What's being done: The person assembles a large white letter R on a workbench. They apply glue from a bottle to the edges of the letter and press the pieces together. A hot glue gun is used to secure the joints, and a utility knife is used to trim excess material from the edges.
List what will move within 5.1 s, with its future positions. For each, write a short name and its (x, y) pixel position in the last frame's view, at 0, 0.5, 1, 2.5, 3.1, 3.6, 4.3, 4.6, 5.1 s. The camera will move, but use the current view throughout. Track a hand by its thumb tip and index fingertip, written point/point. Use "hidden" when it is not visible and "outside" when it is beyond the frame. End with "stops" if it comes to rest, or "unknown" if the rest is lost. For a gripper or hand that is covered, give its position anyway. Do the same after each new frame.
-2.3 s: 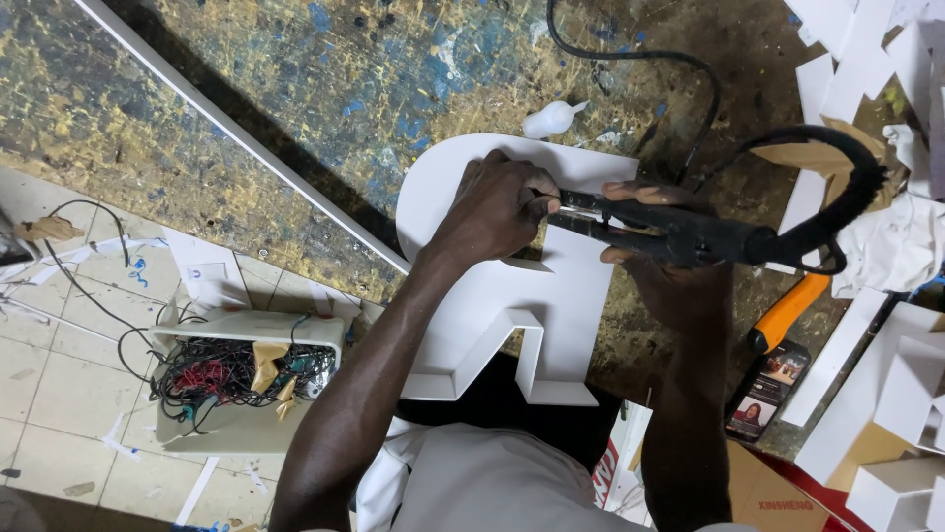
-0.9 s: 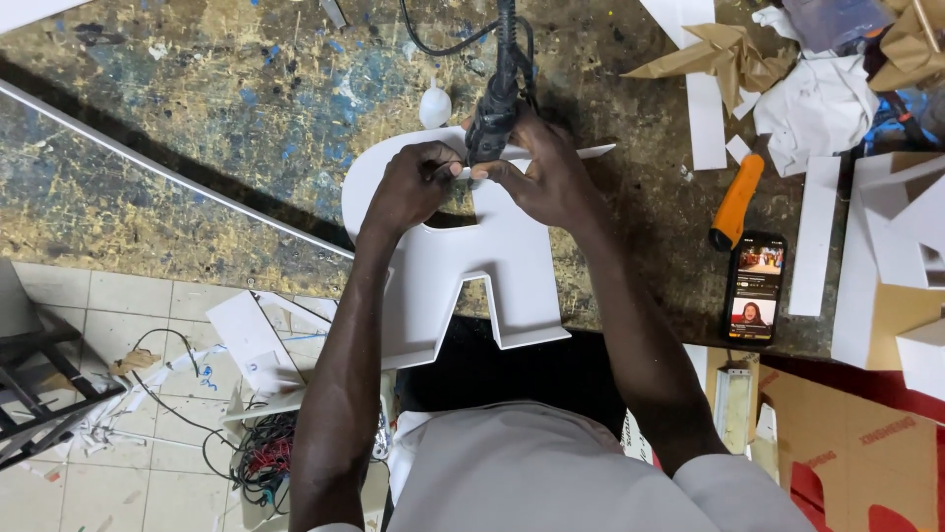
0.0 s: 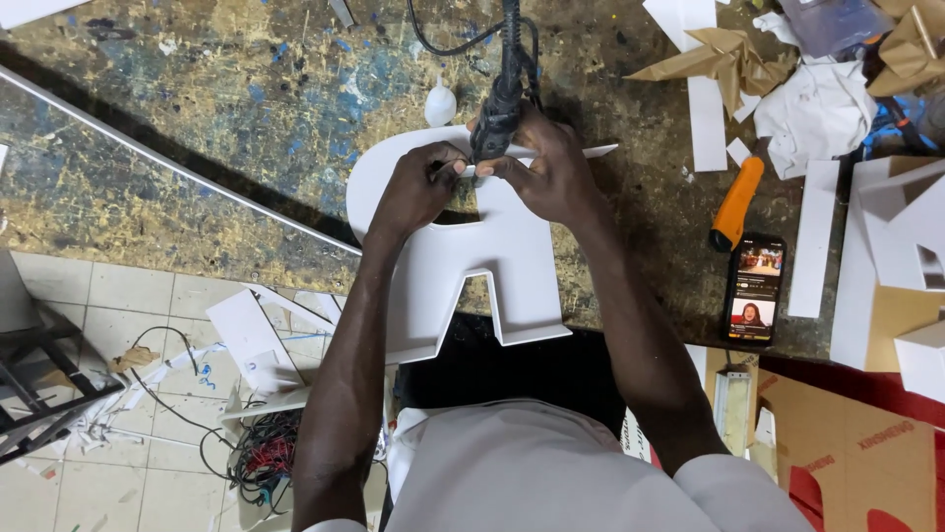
black hair straightener: (498, 112) (616, 59) (641, 119) stops
small white glue bottle: (440, 103) (440, 103) (440, 103) (440, 103) (440, 103) (440, 103) (549, 128) (541, 173) (547, 171)
short white plastic strip: (532, 160) (534, 160) (509, 167) (485, 225) (485, 227) (482, 224) (486, 228) stops
left hand: (466, 160)/(471, 162) (462, 157)/(465, 167) (459, 158)/(467, 164) (456, 167)/(483, 167) (490, 174)/(484, 170) stops
right hand: (485, 159)/(487, 136) (596, 72)/(616, 7) (521, 179)/(512, 154) (483, 205)/(480, 188) (481, 207)/(485, 186) (489, 132)/(488, 116) (536, 133)/(542, 112) (524, 177)/(536, 158) (538, 170)/(534, 163)

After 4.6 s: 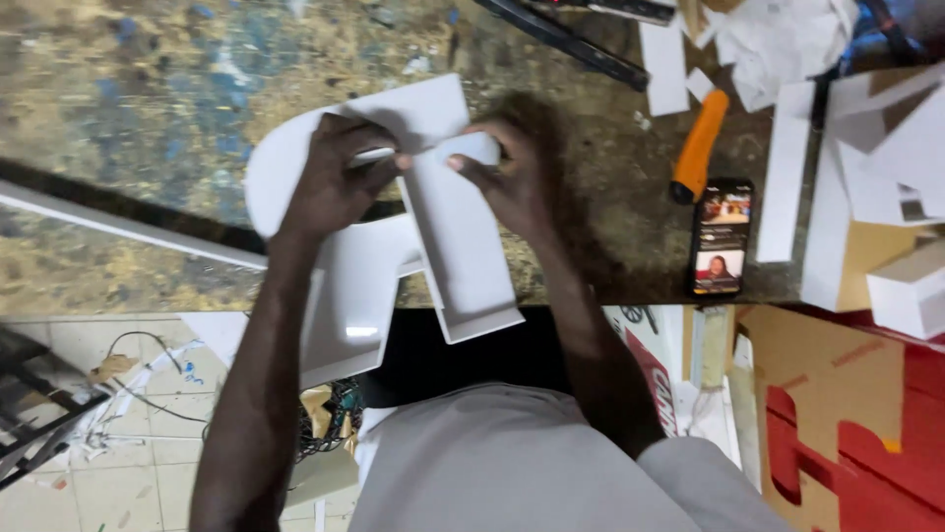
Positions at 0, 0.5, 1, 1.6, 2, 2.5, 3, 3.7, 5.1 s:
small white glue bottle: (470, 149) (469, 150) (467, 147) (477, 168) (480, 175) (485, 184) (469, 110) (450, 98) (479, 179)
short white plastic strip: (419, 229) (420, 222) (417, 226) (422, 227) (427, 225) (424, 223) (419, 222) (413, 197) (422, 217)
left hand: (409, 162)/(398, 153) (408, 159)/(400, 152) (405, 162)/(398, 153) (406, 161)/(400, 154) (411, 154)/(401, 129) (412, 156)/(396, 131) (413, 163)/(367, 106) (416, 167)/(372, 103) (413, 163)/(397, 152)
right hand: (449, 157)/(461, 131) (459, 152)/(457, 139) (458, 151)/(456, 141) (468, 173)/(466, 157) (470, 182)/(473, 168) (477, 190)/(477, 175) (458, 104)/(461, 94) (435, 88)/(436, 72) (457, 187)/(467, 179)

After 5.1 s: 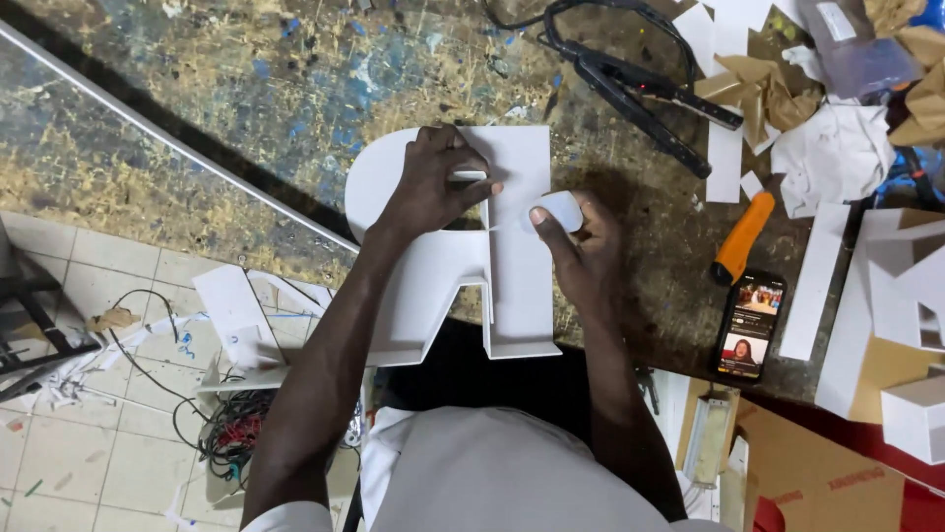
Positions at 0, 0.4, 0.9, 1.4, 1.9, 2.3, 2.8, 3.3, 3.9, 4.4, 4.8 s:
small white glue bottle: (557, 213) (552, 216) (550, 217) (568, 216) (573, 214) (613, 189) (620, 184) stops
short white plastic strip: (490, 236) (489, 239) (489, 239) (489, 240) (489, 237) (489, 238) (489, 236) (489, 238) (491, 240) (492, 263) (488, 274)
left hand: (496, 188)/(484, 176) (496, 185)/(484, 178) (497, 187)/(484, 177) (497, 187)/(483, 176) (498, 187)/(484, 178) (498, 187)/(489, 174) (495, 188)/(484, 177) (497, 184)/(486, 175) (478, 217)/(495, 207) (503, 240)/(487, 229) (495, 242)/(484, 233)
right hand: (539, 214)/(546, 211) (532, 219)/(542, 208) (527, 220)/(537, 206) (557, 215)/(566, 211) (574, 210)/(582, 201) (590, 186)/(605, 178) (511, 245)/(508, 230) (495, 243)/(496, 228) (494, 240)/(495, 226) (499, 251)/(494, 238) (732, 226)/(786, 205)

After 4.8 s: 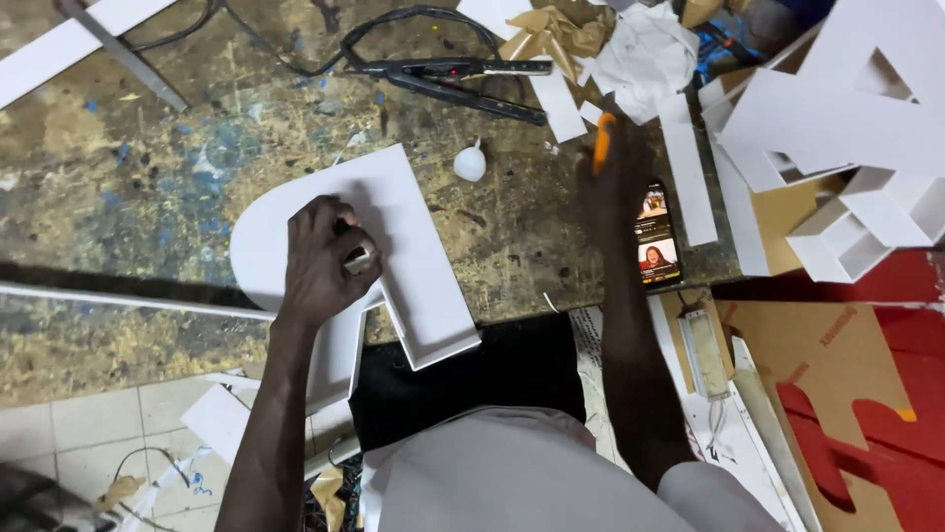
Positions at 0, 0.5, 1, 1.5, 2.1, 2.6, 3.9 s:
orange utility knife: (604, 145) (528, 215) (413, 235) (420, 241) (426, 235) (426, 240) (427, 245)
short white plastic strip: (387, 288) (370, 263) stops
left hand: (381, 258)/(365, 253) (378, 273)/(315, 223) (374, 272)/(300, 222) stops
right hand: (578, 155)/(608, 118) (526, 211)/(505, 179) (411, 234)/(373, 229) (418, 237)/(375, 233) (436, 231)/(383, 231) (442, 235)/(377, 234) (435, 246)/(384, 241)

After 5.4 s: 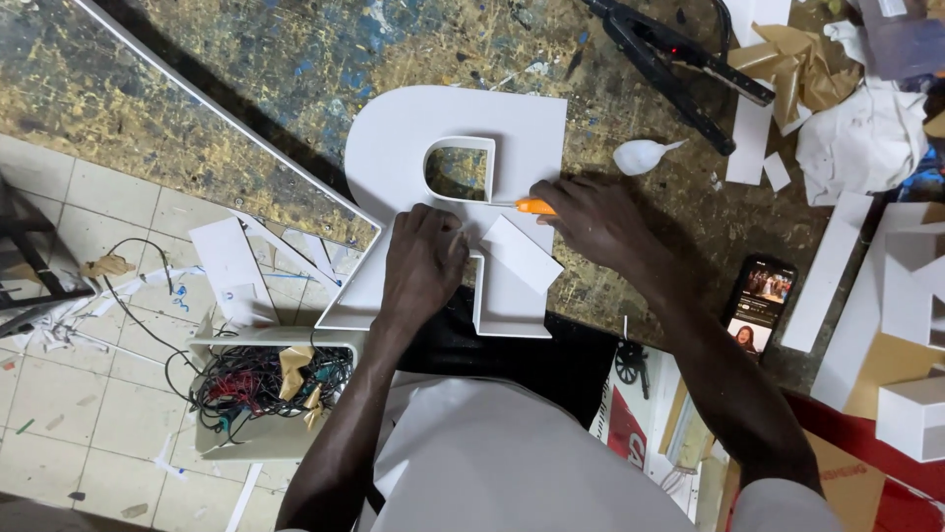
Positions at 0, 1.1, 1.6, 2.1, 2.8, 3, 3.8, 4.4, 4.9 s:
large white letter R: (455, 216) (455, 216) (459, 219) (466, 213) (536, 208) (536, 208) (574, 192) (565, 177) (561, 158)
small white glue bottle: (639, 155) (639, 155) (639, 155) (639, 155) (656, 162) (677, 171) (638, 210) (634, 120) (624, 106)
orange utility knife: (543, 208) (567, 264) (620, 212) (709, 242) (725, 263) stops
long white plastic strip: (222, 115) (222, 115) (222, 115) (220, 117) (274, 147) (263, 149) (255, 238) (229, 208) (275, 173)
left hand: (461, 238)/(456, 231) (468, 239)/(458, 231) (395, 236)/(389, 224) (401, 236)/(424, 233) (477, 243)/(501, 244) (476, 243)/(501, 243) (528, 258)/(539, 244) (512, 229)/(514, 185) (534, 144)/(536, 109)
right hand: (539, 217)/(534, 191) (553, 292)/(568, 259) (607, 211)/(622, 186) (714, 248)/(790, 241) (645, 168)/(704, 136) (662, 172)/(696, 152) (619, 220)/(642, 189) (608, 124)/(616, 117) (588, 117)/(600, 112)

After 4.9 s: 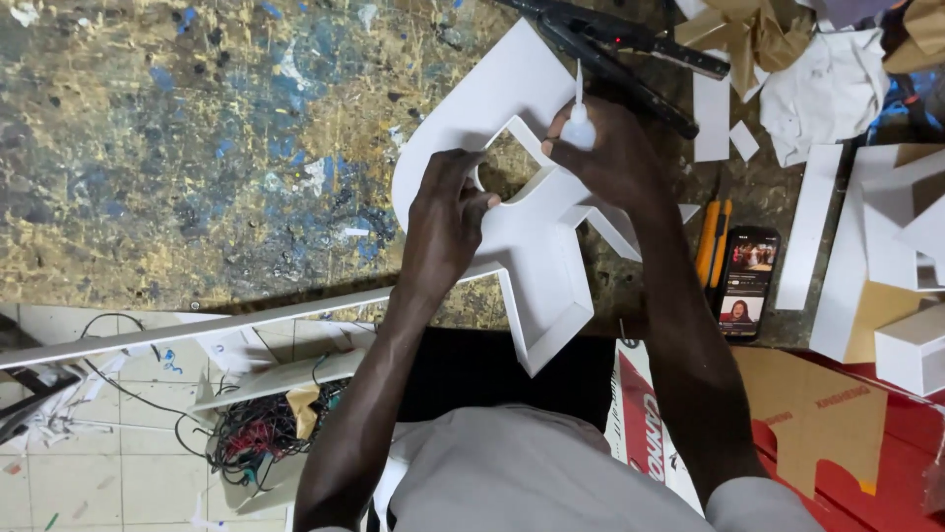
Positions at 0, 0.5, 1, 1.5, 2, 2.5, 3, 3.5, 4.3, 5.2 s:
large white letter R: (524, 199) (532, 222) (546, 248) (546, 248) (546, 248) (546, 248) (553, 268) (553, 271) (557, 282) (555, 274)
small white glue bottle: (579, 127) (590, 175) (525, 260) (524, 257) (539, 264) (537, 264) (542, 275) stops
long white plastic strip: (222, 322) (241, 491) (216, 405) (208, 439) (220, 402) (367, 384) (407, 394) (424, 407) (486, 466) (486, 437)
left hand: (493, 191)/(486, 154) (473, 243)/(459, 182) (430, 279)/(446, 263) (422, 283)/(441, 266) (365, 240)/(338, 214) (403, 250)/(321, 211) (410, 279)/(364, 220) (437, 280)/(388, 231) (448, 293)/(396, 243) (439, 296)/(392, 263)
right hand: (544, 146)/(555, 137) (565, 163)/(572, 166) (500, 275)/(497, 265) (501, 274)/(496, 259) (512, 288)/(503, 269) (513, 288)/(503, 272) (519, 307)/(511, 289) (510, 309)/(504, 292) (512, 306)/(503, 291) (515, 308)/(501, 284)

